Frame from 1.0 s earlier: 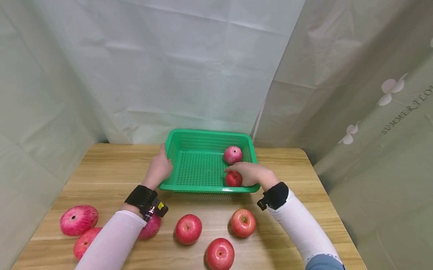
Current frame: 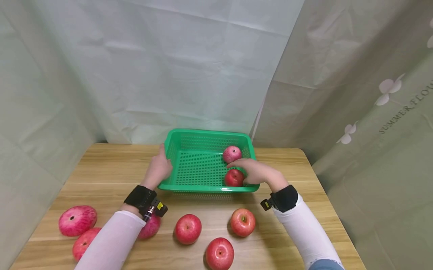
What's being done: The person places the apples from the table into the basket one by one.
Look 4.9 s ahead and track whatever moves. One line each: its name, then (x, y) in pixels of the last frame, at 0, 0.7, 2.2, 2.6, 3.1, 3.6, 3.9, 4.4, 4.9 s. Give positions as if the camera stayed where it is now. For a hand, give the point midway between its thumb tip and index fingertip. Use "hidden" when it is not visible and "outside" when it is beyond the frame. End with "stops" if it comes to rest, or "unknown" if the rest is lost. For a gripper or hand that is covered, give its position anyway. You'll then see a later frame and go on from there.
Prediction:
right hand: (229, 175) (232, 172) (250, 199) (248, 206) (243, 213) (233, 221) (227, 225) stops

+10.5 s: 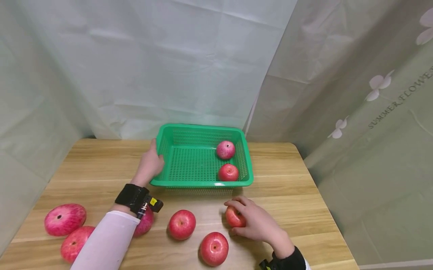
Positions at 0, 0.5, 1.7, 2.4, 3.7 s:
red-orange apple: (236, 216) (236, 214) (228, 202) (224, 189) (215, 157)
right hand: (221, 218) (221, 218) (214, 206) (211, 194) (202, 158)

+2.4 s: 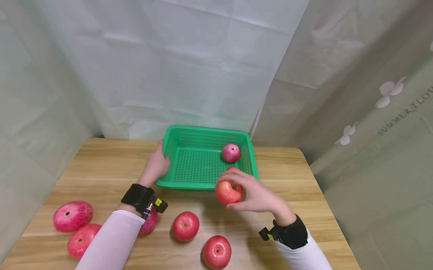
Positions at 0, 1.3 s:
red-orange apple: (229, 192) (220, 159)
right hand: (215, 196) (207, 160)

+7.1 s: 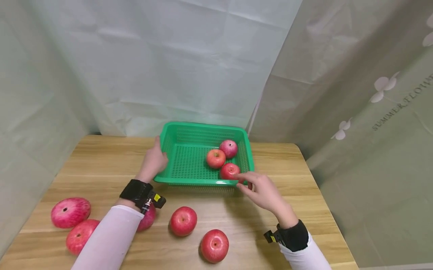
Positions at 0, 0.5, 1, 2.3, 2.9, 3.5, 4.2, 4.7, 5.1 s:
red apple: (214, 246) (214, 246) (214, 246) (213, 248) (213, 247) (213, 248) (214, 243) (215, 236) (213, 231)
right hand: (228, 183) (222, 200) (208, 242) (197, 260) (197, 259) (197, 260) (199, 255) (200, 246) (198, 240)

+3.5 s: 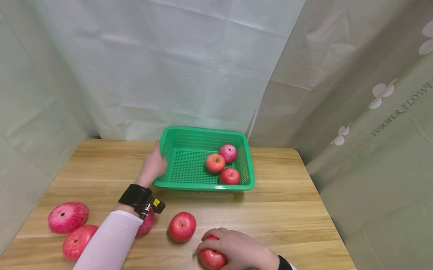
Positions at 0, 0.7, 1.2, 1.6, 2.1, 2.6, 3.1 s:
red apple: (212, 254) (214, 249) (215, 242) (213, 236) (212, 227) (209, 216) (211, 202)
right hand: (195, 266) (198, 261) (199, 252) (197, 245) (200, 235) (198, 223) (199, 209)

